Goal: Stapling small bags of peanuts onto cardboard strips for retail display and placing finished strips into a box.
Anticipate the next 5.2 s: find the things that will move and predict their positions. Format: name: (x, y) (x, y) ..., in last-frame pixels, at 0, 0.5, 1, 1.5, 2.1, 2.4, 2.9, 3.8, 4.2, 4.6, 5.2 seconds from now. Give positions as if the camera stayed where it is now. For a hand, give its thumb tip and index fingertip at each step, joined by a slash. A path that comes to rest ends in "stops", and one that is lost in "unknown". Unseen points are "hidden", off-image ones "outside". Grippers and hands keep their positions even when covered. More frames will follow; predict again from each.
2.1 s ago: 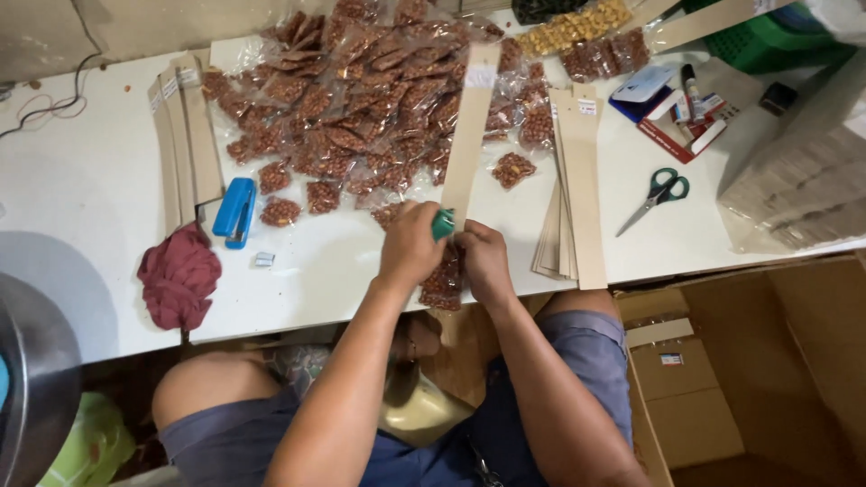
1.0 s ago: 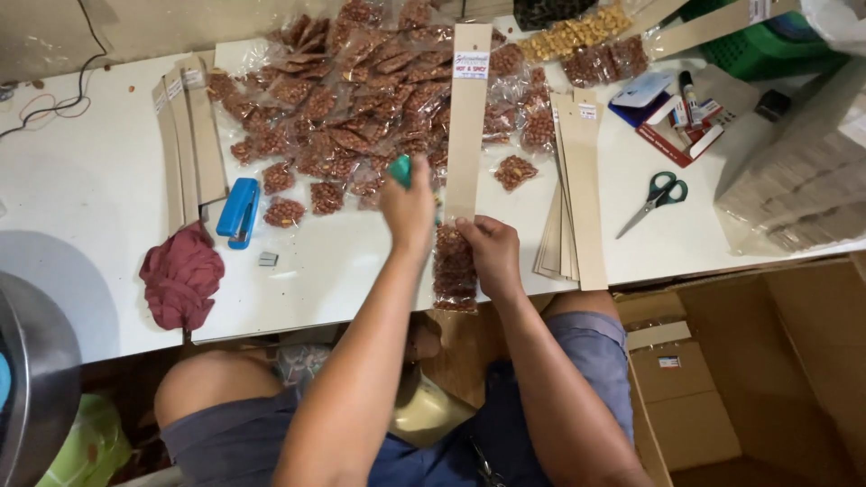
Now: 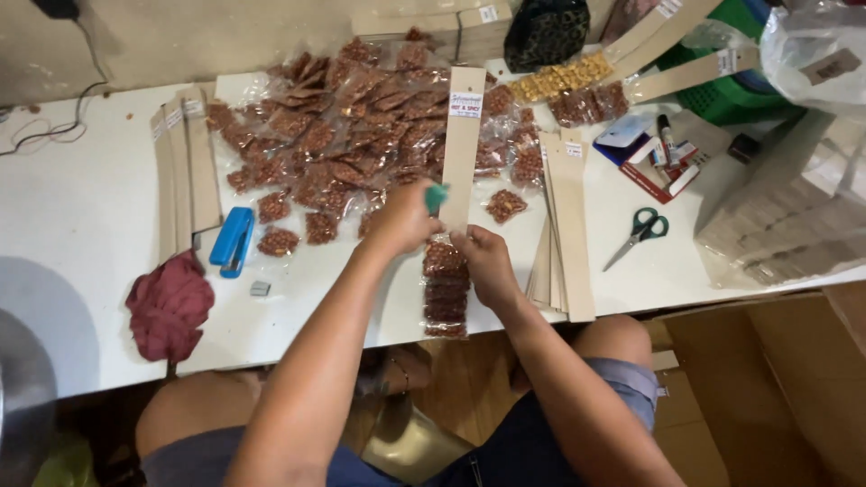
green stapler: (434, 198) (413, 182) (372, 193) (407, 199) (437, 175) (455, 191) (438, 188) (405, 178) (439, 221) (444, 186) (431, 171)
labelled cardboard strip: (456, 200) (444, 200) (451, 218) (457, 215) (462, 218) (495, 233) (488, 218) (474, 238) (475, 237) (487, 231) (477, 239)
left hand: (443, 233)/(435, 199) (435, 165)/(445, 185) (368, 215)/(367, 196) (433, 226)/(418, 206) (464, 175)/(456, 185) (455, 197)/(445, 188) (459, 208)/(451, 200) (441, 197)/(423, 181) (452, 231)/(456, 209) (473, 204)/(457, 196) (428, 180)/(421, 172)
right hand: (448, 229)/(447, 227) (456, 236)/(452, 244) (457, 225)/(457, 226) (458, 230)/(458, 236) (475, 240)/(467, 241) (505, 218)/(493, 224) (492, 209)/(488, 209) (497, 200)/(480, 213) (486, 214)/(482, 221) (493, 207)/(490, 211) (476, 214)/(479, 203)

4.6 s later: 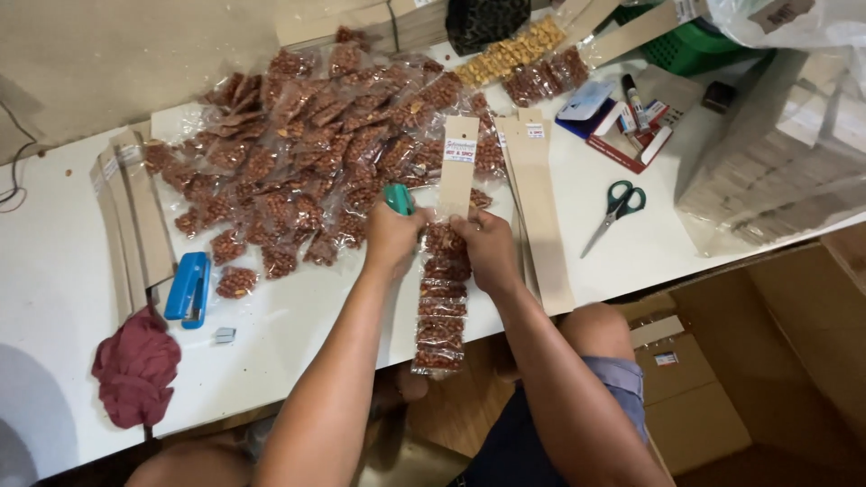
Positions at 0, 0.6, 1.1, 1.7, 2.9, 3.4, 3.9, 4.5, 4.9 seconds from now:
green stapler: (398, 199) (382, 185) (408, 173) (387, 159) (378, 158) (343, 223) (320, 292) stops
labelled cardboard strip: (448, 242) (441, 251) (431, 254) (432, 259) (428, 270) (450, 265) (591, 337) (674, 380) (676, 379)
left hand: (432, 213)/(415, 207) (380, 195)/(373, 187) (408, 213)/(406, 174) (408, 139)/(422, 154) (398, 140)/(410, 164) (358, 200)/(366, 210) (322, 263)/(331, 272) (345, 266)/(344, 260) (334, 273)/(324, 274)
right hand: (449, 217)/(449, 220) (435, 225)/(437, 211) (438, 204)/(429, 213) (441, 216)/(435, 215) (434, 212)/(432, 214) (446, 222)/(453, 232) unknown

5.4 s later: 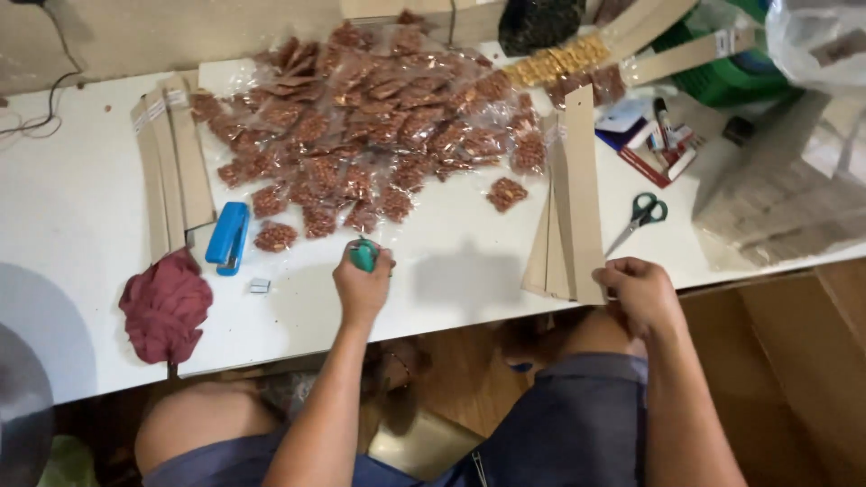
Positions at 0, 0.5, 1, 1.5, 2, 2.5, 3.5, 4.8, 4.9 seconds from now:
green stapler: (363, 254) (387, 207) (470, 226) (410, 237) (403, 197) (344, 222) (405, 197) (409, 190) (410, 187)
labelled cardboard strip: (582, 193) (479, 150) (483, 138) (469, 144) (441, 142) (454, 168) (425, 148) (442, 162) (445, 162)
small bag of peanuts: (319, 221) (319, 221) (319, 221) (319, 221) (319, 221) (310, 226) (441, 271) hidden hidden
small bag of peanuts: (360, 218) (406, 216) (456, 270) (455, 268) (447, 274) (442, 280) hidden hidden hidden
left hand: (388, 253)/(378, 252) (388, 229)/(381, 205) (457, 240)/(473, 213) (442, 244)/(427, 233) (422, 186)/(425, 198) (342, 234)/(333, 220) (426, 181)/(436, 195) stops
right hand: (597, 277)/(600, 275) (489, 237)/(484, 234) (469, 255)/(466, 227) (460, 237)/(464, 220) (452, 246)/(458, 230) (454, 251)/(451, 246) stops

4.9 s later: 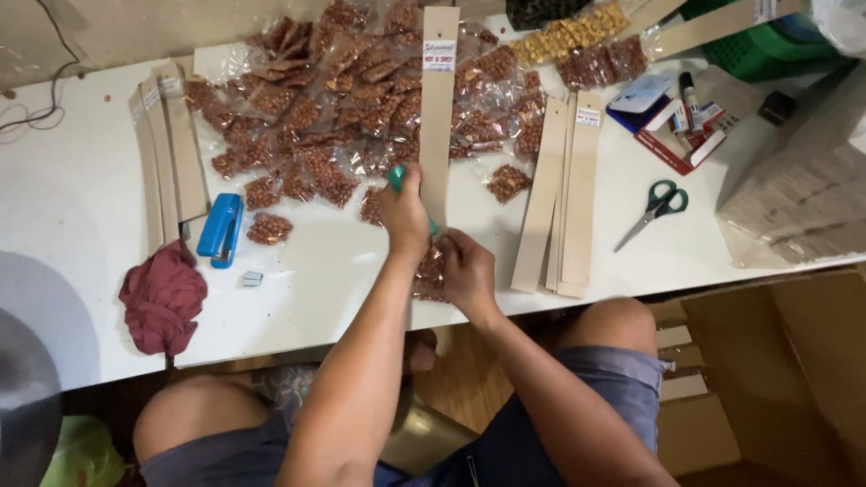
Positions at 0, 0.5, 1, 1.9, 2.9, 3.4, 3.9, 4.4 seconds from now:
green stapler: (398, 177) (387, 200) (399, 188) (389, 178) (415, 163) (350, 184) (409, 228) (415, 149)
labelled cardboard strip: (436, 149) (440, 174) (457, 164) (448, 192) (455, 189) (453, 212) (460, 210) (460, 207)
small bag of peanuts: hidden (441, 302) (440, 301) (438, 319) (444, 325) (437, 336) stops
left hand: (418, 167)/(424, 182) (407, 207)/(398, 186) (428, 198)/(412, 195) (396, 186)/(383, 179) (428, 145)/(437, 167) (368, 206)/(354, 193) (438, 232)/(429, 227) (439, 138)/(442, 154)
right hand: (446, 240)/(440, 238) (467, 203)/(442, 220) (463, 222)/(459, 220) (450, 232)/(448, 232) (462, 221)/(456, 229) (467, 214)/(454, 217) (495, 193)/(462, 209) (464, 217)/(463, 218)

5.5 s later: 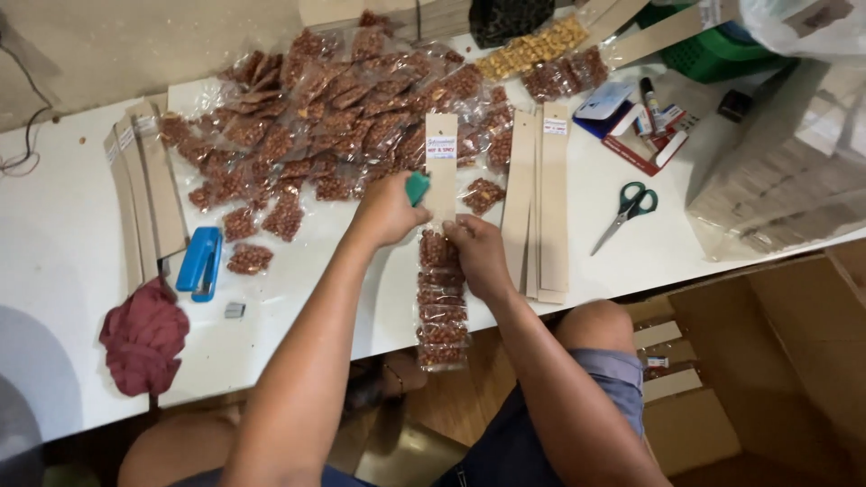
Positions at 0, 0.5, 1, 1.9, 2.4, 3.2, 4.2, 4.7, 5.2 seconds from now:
green stapler: (417, 188) (392, 171) (360, 165) (414, 160) (379, 189) (419, 178) (399, 121) (452, 251) (413, 145)
labelled cardboard strip: (440, 238) (432, 241) (447, 248) (442, 249) (437, 259) (450, 252) (440, 274) (444, 273) (439, 279)
small bag of peanuts: (442, 360) (435, 357) (433, 358) (432, 364) (421, 373) (422, 367) (416, 382) (417, 382) (420, 389)
left hand: (423, 214)/(419, 190) (411, 157)/(423, 170) (396, 184)/(386, 181) (435, 146)/(443, 168) (380, 216)/(377, 190) (458, 192)/(426, 183) (386, 133)/(386, 115) (453, 235)/(458, 235) (429, 132)/(439, 153)
right hand: (436, 221)/(439, 224) (436, 228)/(435, 228) (463, 203)/(450, 216) (450, 218)/(446, 217) (443, 203)/(438, 200) (462, 200)/(457, 204) (461, 216)/(458, 215) (469, 202)/(460, 214) (453, 215)/(456, 217)

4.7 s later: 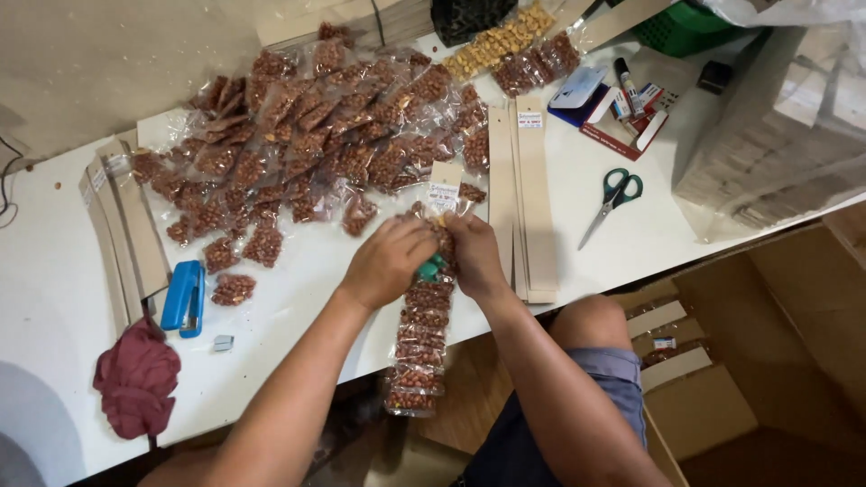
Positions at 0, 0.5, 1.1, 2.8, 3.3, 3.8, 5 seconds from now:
green stapler: (430, 266) (379, 163) (388, 189) hidden (362, 311) (379, 238) (342, 247)
labelled cardboard strip: (429, 287) (424, 292) (424, 293) (707, 413) stops
labelled cardboard strip: hidden hidden hidden hidden hidden (482, 151) (405, 145)
small bag of peanuts: hidden hidden hidden hidden (368, 234) (358, 230) (408, 291)
left hand: (429, 250)/(435, 249) (393, 148)/(406, 168) (399, 160)/(404, 168) (377, 306)/(387, 307) (368, 296)/(372, 291) (375, 247)/(362, 237) (365, 241)/(365, 241)
right hand: (445, 213)/(438, 226) (431, 228)/(435, 228) (427, 227)/(428, 222) (679, 332)/(687, 314) (535, 260)/(568, 249) (525, 227)/(536, 218) (413, 261)/(419, 242)

